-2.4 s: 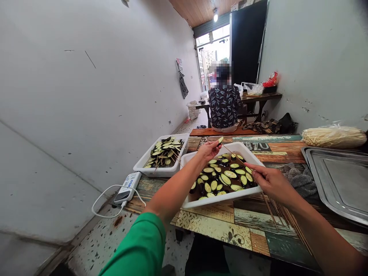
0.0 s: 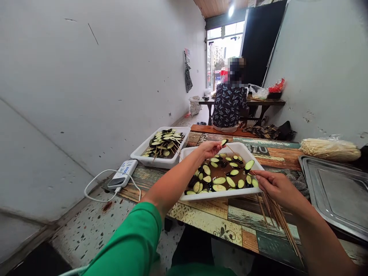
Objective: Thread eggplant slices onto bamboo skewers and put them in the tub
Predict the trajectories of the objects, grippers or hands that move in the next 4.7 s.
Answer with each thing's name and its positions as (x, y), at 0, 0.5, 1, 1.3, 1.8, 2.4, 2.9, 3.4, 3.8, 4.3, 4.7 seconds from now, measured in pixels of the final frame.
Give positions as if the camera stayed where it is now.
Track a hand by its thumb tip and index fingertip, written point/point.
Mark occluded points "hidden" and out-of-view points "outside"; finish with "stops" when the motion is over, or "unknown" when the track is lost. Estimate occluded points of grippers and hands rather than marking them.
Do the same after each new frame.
bamboo skewer: (243, 162) (244, 162) (245, 162) (248, 160) (256, 158) (247, 160) (244, 161) (244, 161) (244, 161) (245, 161) (249, 160)
small eggplant slice: (249, 165) (249, 165) (249, 165) (250, 162) (259, 157) (251, 162) (249, 165) (250, 164) (250, 165) (251, 164) (252, 160)
oval eggplant slice: (224, 142) (225, 142) (229, 143) (243, 156) (252, 153) (243, 160) (241, 163) (241, 162) (242, 163) (244, 162) (245, 157)
narrow eggplant slice: hidden hidden hidden hidden hidden (224, 149) (227, 141) (226, 141) (227, 140) (229, 141) (244, 150)
left hand: (221, 143)/(222, 142) (224, 143)/(223, 143) (228, 143)/(228, 144) (242, 153)/(241, 154) (228, 175)/(230, 174) (227, 150)/(227, 150) (222, 143)/(223, 143) (222, 143)/(223, 143) (223, 143)/(224, 143) (226, 143)/(226, 143) (243, 151)/(242, 155)
right hand: (255, 176)/(247, 177) (255, 177)/(247, 177) (253, 175)/(245, 175) (253, 173)/(245, 171) (259, 168)/(252, 167) (256, 174)/(248, 173) (256, 176)/(246, 175) (256, 176)/(247, 174) (256, 176)/(247, 173) (257, 175)/(249, 175) (256, 172)/(248, 172)

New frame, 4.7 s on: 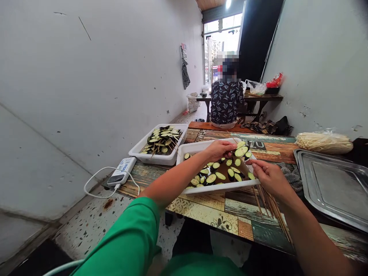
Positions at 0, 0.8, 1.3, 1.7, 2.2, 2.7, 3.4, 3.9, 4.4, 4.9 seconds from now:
small eggplant slice: (248, 154) (249, 155) (246, 158) (246, 159) (246, 159) (246, 159) (257, 158) (245, 159) stops
oval eggplant slice: (241, 152) (241, 152) (239, 156) (239, 157) (238, 156) (239, 156) (249, 157) (238, 158) stops
narrow eggplant slice: (240, 145) (240, 147) (237, 150) (236, 151) (236, 150) (237, 150) (245, 151) (234, 151) stops
small dark eggplant slice: hidden (228, 150) (219, 135) (222, 136) (222, 136) (223, 136) (218, 139) (218, 136) (221, 137) (222, 135)
left hand: (239, 146)/(238, 149) (229, 154)/(231, 152) (217, 137)/(219, 136) (219, 136)/(222, 136) (219, 136)/(221, 136) (221, 138)/(221, 138) (220, 141)/(218, 139) (216, 137)/(219, 136) (220, 137)/(223, 137) (219, 137)/(222, 136)
right hand: (252, 165)/(244, 166) (252, 166)/(245, 166) (252, 168)/(244, 168) (251, 168)/(244, 169) (251, 169)/(243, 168) (251, 170)/(243, 168) (266, 169)/(258, 170) (252, 169)/(244, 170) stops

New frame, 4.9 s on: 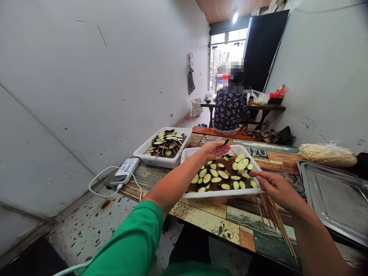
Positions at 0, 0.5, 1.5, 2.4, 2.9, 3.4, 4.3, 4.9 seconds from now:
bamboo skewer: (244, 162) (244, 162) (246, 162) (251, 159) (251, 160) (250, 160) (243, 164) (244, 164)
oval eggplant slice: (243, 164) (243, 164) (243, 161) (248, 159) (247, 158) (247, 159) (241, 165) (241, 165)
narrow eggplant slice: (240, 158) (240, 158) (242, 154) (246, 153) (246, 152) (245, 154) (238, 159) (238, 160)
small dark eggplant slice: (226, 142) (228, 142) (240, 150) (242, 149) (243, 149) (241, 150) (234, 156) (234, 156)
left hand: (223, 143)/(226, 143) (226, 143)/(226, 143) (238, 151)/(236, 151) (224, 193)/(226, 187) (233, 164)/(233, 164) (229, 152)/(226, 149) (222, 144)/(223, 143) (222, 144)/(224, 142)

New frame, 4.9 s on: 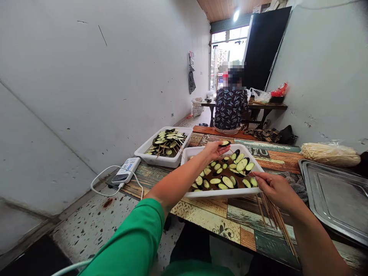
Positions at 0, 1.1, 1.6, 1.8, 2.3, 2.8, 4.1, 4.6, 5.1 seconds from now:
bamboo skewer: (244, 163) (245, 164) (245, 163) (246, 163) (247, 162) (248, 159) (185, 135) hidden hidden
narrow eggplant slice: (239, 159) (241, 159) (241, 157) (242, 156) (242, 155) (244, 153) hidden hidden hidden
small dark eggplant slice: (235, 155) (236, 156) (237, 155) (236, 154) (237, 152) (241, 149) hidden hidden hidden
dark-rimmed eggplant slice: (225, 143) (226, 143) (228, 143) (229, 143) (230, 143) (237, 143) hidden hidden hidden
left hand: (223, 143)/(225, 141) (225, 142)/(225, 140) (227, 143)/(227, 141) (228, 143)/(227, 141) (230, 143)/(228, 142) (234, 140)/(235, 142) unknown
right hand: (256, 177)/(247, 176) (257, 177)/(248, 178) (257, 177)/(248, 177) (257, 176)/(248, 176) (256, 175)/(249, 175) (256, 174)/(249, 172) (194, 140)/(194, 146) unknown

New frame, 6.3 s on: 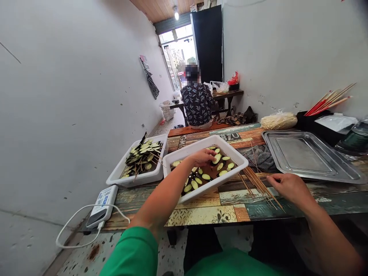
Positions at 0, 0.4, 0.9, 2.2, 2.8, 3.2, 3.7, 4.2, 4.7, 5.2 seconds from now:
bamboo skewer: (256, 163) (256, 166) (224, 152) (220, 151) (220, 151) (220, 151) (224, 152) (224, 149) (230, 146) (230, 147)
large eggplant slice: (217, 159) (216, 153) (220, 150) (204, 139) (205, 139) (206, 139) (213, 142) (216, 142) (229, 144) (229, 145)
left hand: (218, 161)/(218, 156) (219, 153)/(219, 151) (220, 149)/(224, 146) (201, 139)/(203, 138) (203, 139)/(204, 138) (205, 140)/(205, 138) (214, 142)/(212, 142) (216, 139)/(213, 140) (215, 146)/(214, 150) unknown
right hand: (267, 176)/(268, 183) (271, 167)/(269, 169) (230, 165)/(230, 161) (227, 158)/(222, 154) (227, 158)/(221, 154) (227, 157)/(222, 154) (227, 155)/(223, 153) (226, 153)/(223, 158) (230, 150)/(227, 154) (229, 151)/(228, 156)

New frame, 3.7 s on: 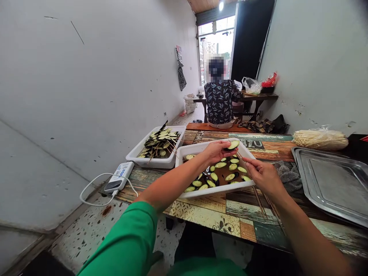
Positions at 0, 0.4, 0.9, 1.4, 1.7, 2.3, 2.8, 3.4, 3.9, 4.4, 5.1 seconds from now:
bamboo skewer: (243, 159) (244, 156) (251, 155) (251, 156) (246, 157) (239, 157) (238, 158) (238, 157) (238, 158) (242, 159) (256, 152)
large eggplant slice: (232, 145) (237, 146) (251, 152) (250, 153) (246, 156) (245, 163) (244, 163) (244, 163) (244, 163) (243, 162) (257, 153)
slim eggplant slice: hidden hidden hidden hidden (225, 148) (220, 137) (220, 137) (220, 136) (222, 136) (230, 142) (252, 145)
left hand: (233, 145)/(232, 145) (237, 142)/(233, 143) (233, 150)/(231, 154) unknown
right hand: (246, 163)/(241, 160) (245, 161)/(241, 165) (251, 158)/(246, 162) (250, 160)/(246, 164) (248, 163)/(244, 168) (249, 170)/(250, 179) (248, 171)/(248, 179) (248, 172)/(251, 180) (247, 171)/(243, 177) (246, 169)/(244, 177) (257, 160)/(251, 163)

